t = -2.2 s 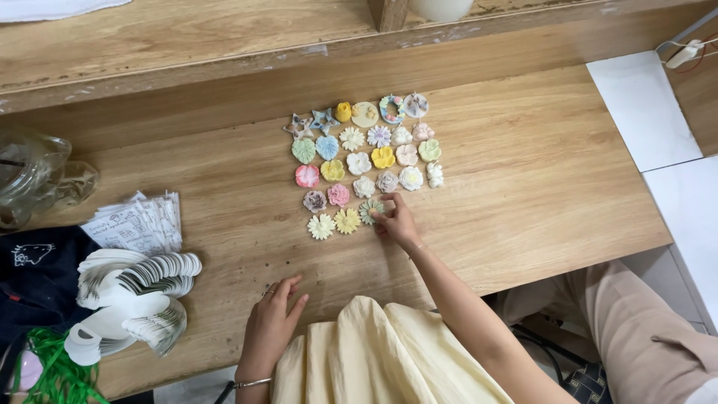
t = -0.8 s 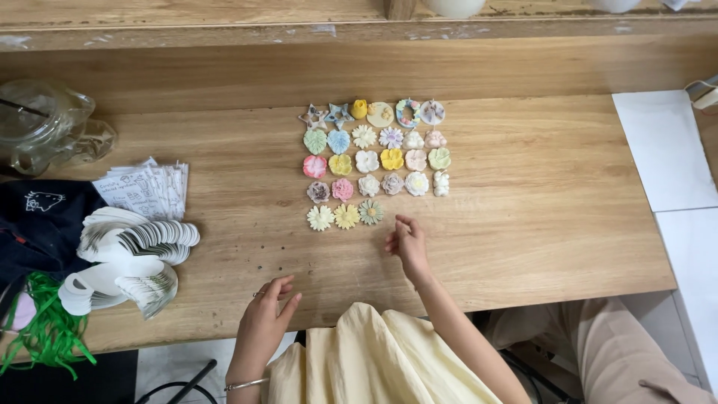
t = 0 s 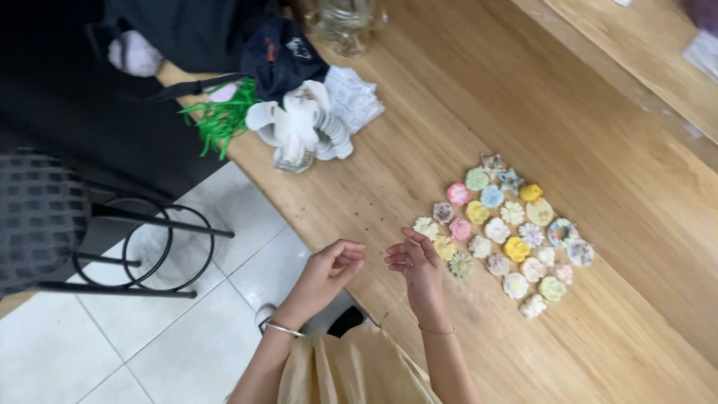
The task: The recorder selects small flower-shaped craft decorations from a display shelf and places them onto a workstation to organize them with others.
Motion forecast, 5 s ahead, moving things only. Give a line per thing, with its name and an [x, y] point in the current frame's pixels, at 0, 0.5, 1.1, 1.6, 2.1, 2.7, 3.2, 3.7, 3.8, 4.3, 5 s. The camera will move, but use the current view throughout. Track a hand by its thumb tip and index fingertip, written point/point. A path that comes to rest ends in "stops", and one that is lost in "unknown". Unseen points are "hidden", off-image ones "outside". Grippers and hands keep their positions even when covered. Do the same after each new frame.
left hand: [360, 264]/[361, 251] [152, 331]/[154, 312] outside outside outside outside outside outside outside outside unknown
right hand: [409, 243]/[403, 232] [235, 274]/[231, 264] outside outside outside outside outside unknown

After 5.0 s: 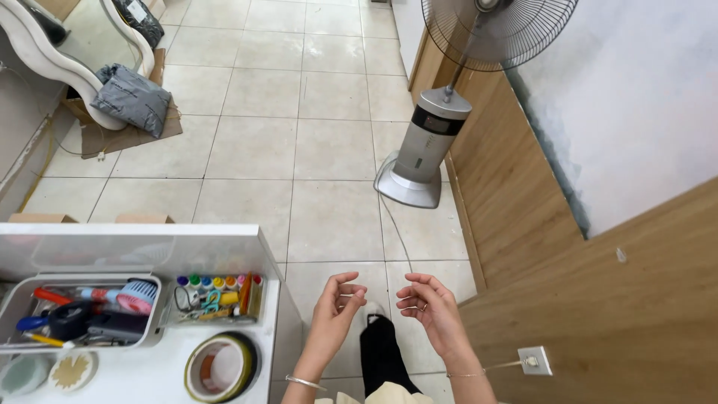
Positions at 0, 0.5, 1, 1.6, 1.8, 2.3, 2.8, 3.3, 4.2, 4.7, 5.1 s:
left hand: [360, 292]/[356, 276] [344, 144]/[330, 135] [309, 82]/[306, 79] [295, 8]/[298, 10] outside outside outside outside outside outside outside
right hand: [418, 284]/[407, 278] [387, 136]/[378, 138] [356, 77]/[349, 80] [335, 3]/[331, 4] outside outside outside outside outside outside outside

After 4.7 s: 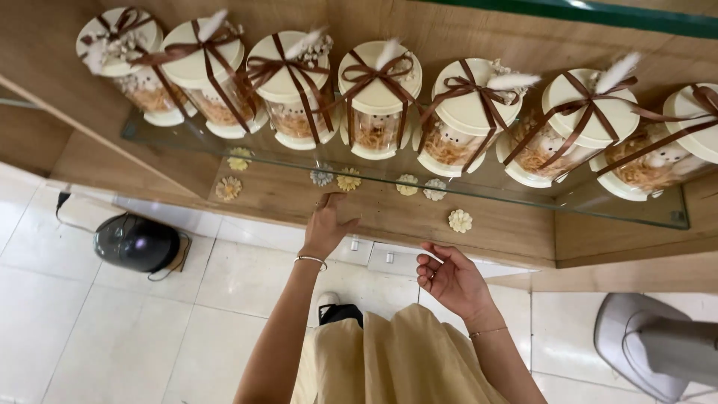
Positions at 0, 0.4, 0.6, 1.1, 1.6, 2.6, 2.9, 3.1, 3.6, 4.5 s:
yellow daisy decoration: [349, 178] [351, 179] [351, 174] [376, 239] outside outside outside outside outside outside
left hand: [359, 218]/[343, 194] [348, 198]/[347, 163] [348, 190]/[351, 160] [368, 252]/[375, 225] outside outside outside outside outside outside
right hand: [440, 246]/[425, 245] [420, 255]/[409, 247] [404, 278]/[396, 269] [401, 353]/[395, 326] outside outside outside outside outside outside

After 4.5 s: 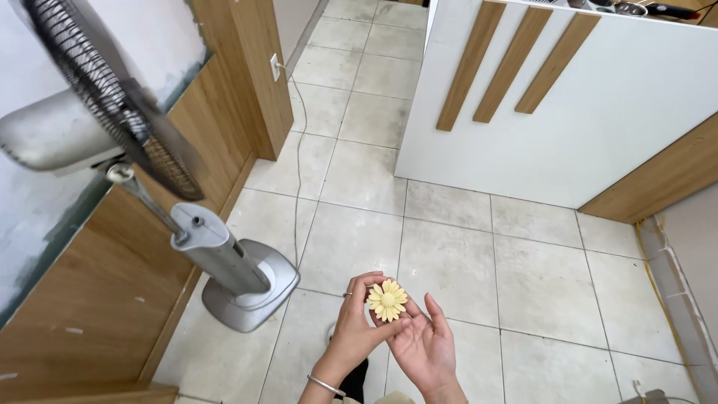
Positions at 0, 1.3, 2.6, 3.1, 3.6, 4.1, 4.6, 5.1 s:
yellow daisy decoration: [387, 300] [390, 44] outside outside outside outside outside outside
left hand: [406, 322]/[383, 282] [396, 54]/[383, 34] outside outside outside outside outside outside
right hand: [428, 299]/[390, 285] [411, 36]/[393, 34] outside outside outside outside outside outside

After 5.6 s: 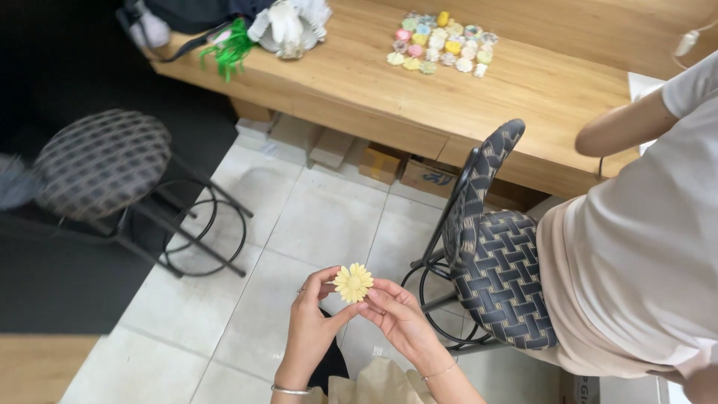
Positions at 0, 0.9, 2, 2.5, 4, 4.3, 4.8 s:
yellow daisy decoration: [353, 283] [389, 121] [447, 73] [445, 71] [421, 10] hidden hidden
left hand: [363, 305]/[339, 270] [329, 150]/[332, 140] [387, 61]/[385, 61] [397, 56]/[396, 55] [316, 79]/[311, 78] [253, 141]/[248, 137] [182, 311]/[174, 314]
right hand: [374, 292]/[365, 282] [404, 150]/[401, 148] [451, 92]/[453, 94] [447, 90]/[452, 90] [345, 43]/[321, 48] [267, 95]/[246, 116] [153, 225]/[139, 253]

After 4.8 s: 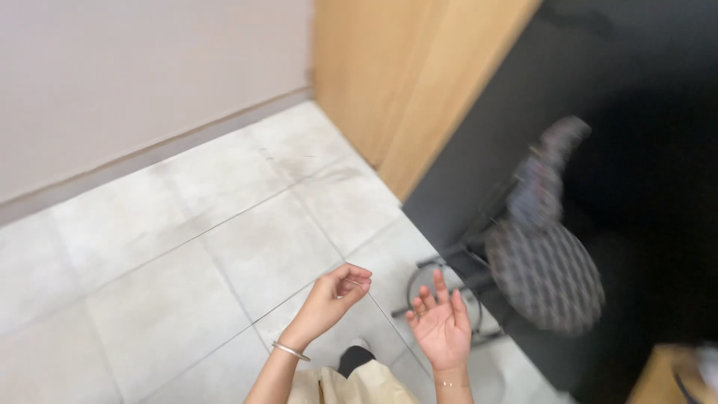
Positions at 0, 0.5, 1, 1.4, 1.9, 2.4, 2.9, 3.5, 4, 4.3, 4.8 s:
left hand: [366, 288]/[368, 280] [254, 221]/[251, 216] [127, 257]/[124, 256] outside outside outside outside unknown
right hand: [457, 293]/[435, 273] [306, 168]/[286, 168] [156, 181]/[133, 193] outside outside outside outside unknown

